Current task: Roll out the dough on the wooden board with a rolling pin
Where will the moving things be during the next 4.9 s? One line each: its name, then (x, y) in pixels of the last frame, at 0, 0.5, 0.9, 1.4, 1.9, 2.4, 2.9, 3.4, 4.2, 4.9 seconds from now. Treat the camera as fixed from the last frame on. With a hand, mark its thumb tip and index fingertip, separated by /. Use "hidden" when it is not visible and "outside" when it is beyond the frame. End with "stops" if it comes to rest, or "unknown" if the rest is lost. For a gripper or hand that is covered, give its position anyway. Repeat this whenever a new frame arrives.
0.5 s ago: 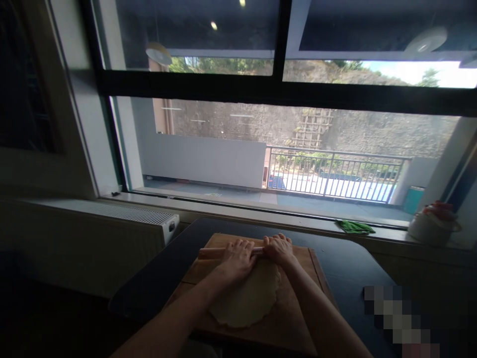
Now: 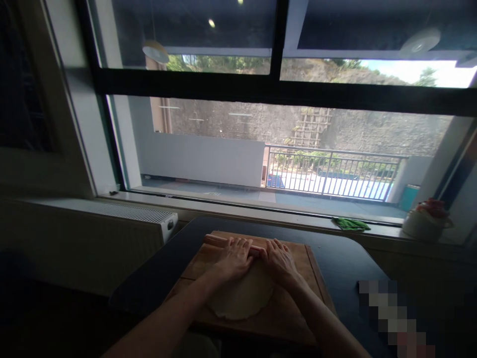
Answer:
wooden rolling pin: (244, 248) (241, 243) (236, 266) (230, 254) (232, 255) (233, 262) (244, 252) (239, 263) (248, 271) (247, 270)
left hand: (254, 256)/(253, 243) (240, 244)/(238, 236) (234, 268)/(235, 259) (228, 246)/(226, 250) (232, 255)/(231, 254) (238, 255)/(238, 251) unknown
right hand: (264, 248)/(266, 244) (261, 232)/(262, 235) (262, 254)/(265, 243) (241, 234)/(242, 236) (248, 243)/(248, 241) (258, 272)/(254, 258) (261, 251)/(261, 245) (259, 288)/(255, 274) (291, 285)/(287, 272) (294, 289)/(290, 273)

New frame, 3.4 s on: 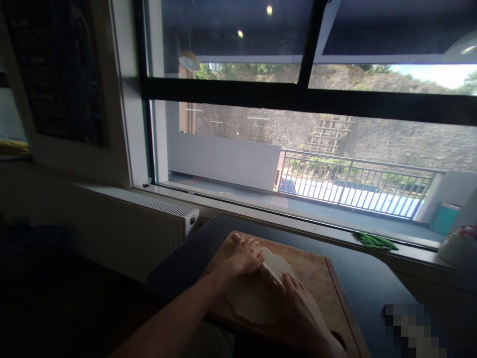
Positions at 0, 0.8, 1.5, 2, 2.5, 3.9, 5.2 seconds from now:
wooden rolling pin: (259, 265) (267, 274) (267, 273) (258, 278) (243, 267) (219, 266) (234, 256)
left hand: (263, 255)/(265, 253) (280, 268)/(279, 265) (284, 276)/(284, 268) (276, 289)/(278, 271) (243, 298)/(251, 265) (199, 276)/(205, 267) (224, 249)/(225, 244)
right hand: (280, 293)/(275, 279) (313, 296)/(307, 281) (316, 300)/(310, 283) (305, 303)/(300, 287) (250, 239)/(241, 235) (225, 244)/(227, 247) (239, 250)/(240, 248)

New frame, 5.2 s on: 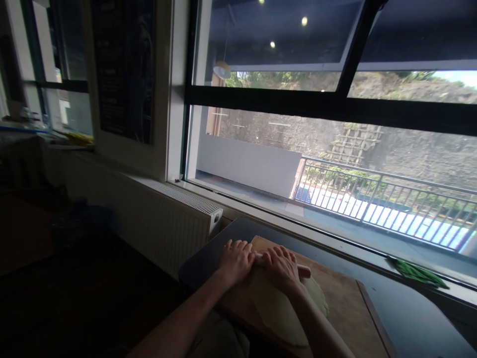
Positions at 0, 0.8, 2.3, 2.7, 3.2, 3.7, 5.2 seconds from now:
wooden rolling pin: (263, 261) (268, 257) (271, 253) (273, 244) (277, 250) (284, 250) (287, 250)
left hand: (254, 252)/(253, 246) (264, 257)/(263, 247) (272, 258)/(268, 243) (281, 239)/(274, 236) (284, 251)/(281, 243) (285, 246)/(285, 244) (301, 250)/(301, 255)
right hand: (268, 255)/(267, 253) (282, 251)/(278, 253) (289, 264)/(293, 251) (290, 248)/(291, 245) (300, 279)/(296, 259) (304, 289)/(302, 265) (327, 305)/(321, 285)

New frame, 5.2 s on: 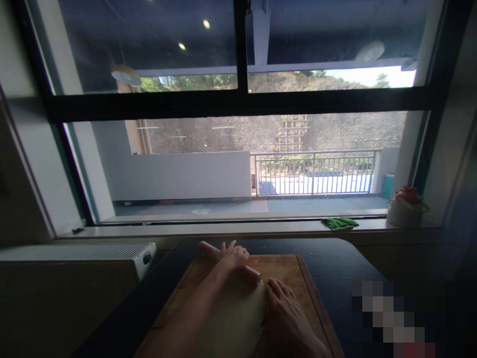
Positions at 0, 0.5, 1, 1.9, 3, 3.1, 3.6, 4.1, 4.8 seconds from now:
wooden rolling pin: (230, 262) (213, 279) (227, 265) (225, 283) (228, 276) (229, 278) (225, 288) (226, 282) (229, 277)
left hand: (243, 254)/(246, 260) (220, 279)/(227, 272) (242, 257)/(244, 264) (228, 268)/(228, 267) unknown
right hand: (267, 305)/(262, 284) (270, 304)/(262, 295) (257, 289)/(244, 281) (250, 278)/(251, 285) (249, 258)/(251, 261) (248, 262)/(250, 261) (247, 272)/(251, 275) (248, 269)/(251, 271) (248, 258)/(252, 263)

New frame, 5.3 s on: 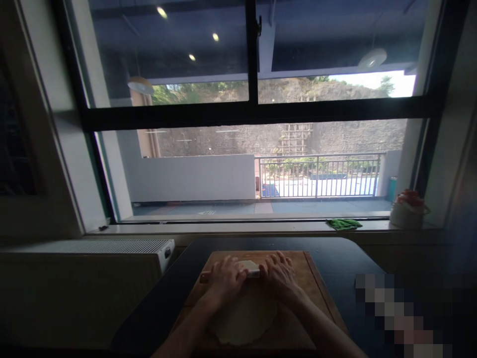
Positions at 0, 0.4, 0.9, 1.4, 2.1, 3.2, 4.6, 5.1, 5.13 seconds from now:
wooden rolling pin: (244, 275) (245, 266) stops
left hand: (245, 269)/(245, 266) (246, 252)/(244, 256) (245, 264)/(246, 263) (246, 253)/(245, 258) (248, 255)/(244, 261) (248, 255)/(246, 258) (248, 263)/(247, 261) (248, 257)/(246, 262) (249, 257)/(246, 262)
right hand: (262, 264)/(265, 262) (261, 247)/(264, 254) (262, 265)/(264, 260) (262, 252)/(265, 257) (262, 255)/(264, 261) (261, 253)/(264, 258) (260, 260)/(265, 254) (259, 254)/(263, 256) (259, 254)/(263, 256)

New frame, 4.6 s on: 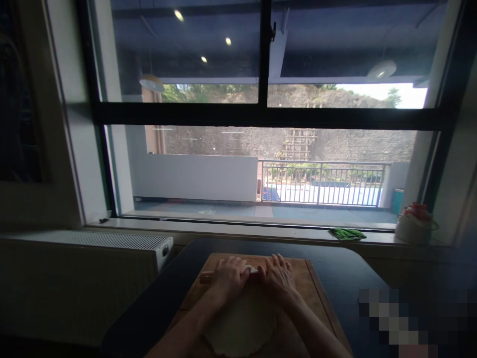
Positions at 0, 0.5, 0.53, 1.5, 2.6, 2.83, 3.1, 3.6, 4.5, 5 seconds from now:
wooden rolling pin: (245, 276) (244, 275) (243, 275) (245, 274) (244, 271) (241, 284) (241, 291) (240, 283) (241, 287) (241, 295)
left hand: (249, 269)/(247, 267) (249, 262)/(246, 268) (249, 262)/(246, 268) (248, 261)/(244, 267) (241, 258)/(239, 260) (238, 278)/(240, 274) (236, 295)/(239, 284) (238, 278)/(237, 274) (240, 278)/(239, 269) (245, 299)/(246, 281)
right hand: (261, 267)/(265, 261) (260, 260)/(264, 262) (260, 260)/(264, 262) (260, 259)/(263, 263) (259, 253)/(262, 260) (262, 271)/(264, 268) (265, 284)/(265, 272) (262, 266)/(263, 265) (264, 270)/(264, 267) (271, 294)/(272, 278)

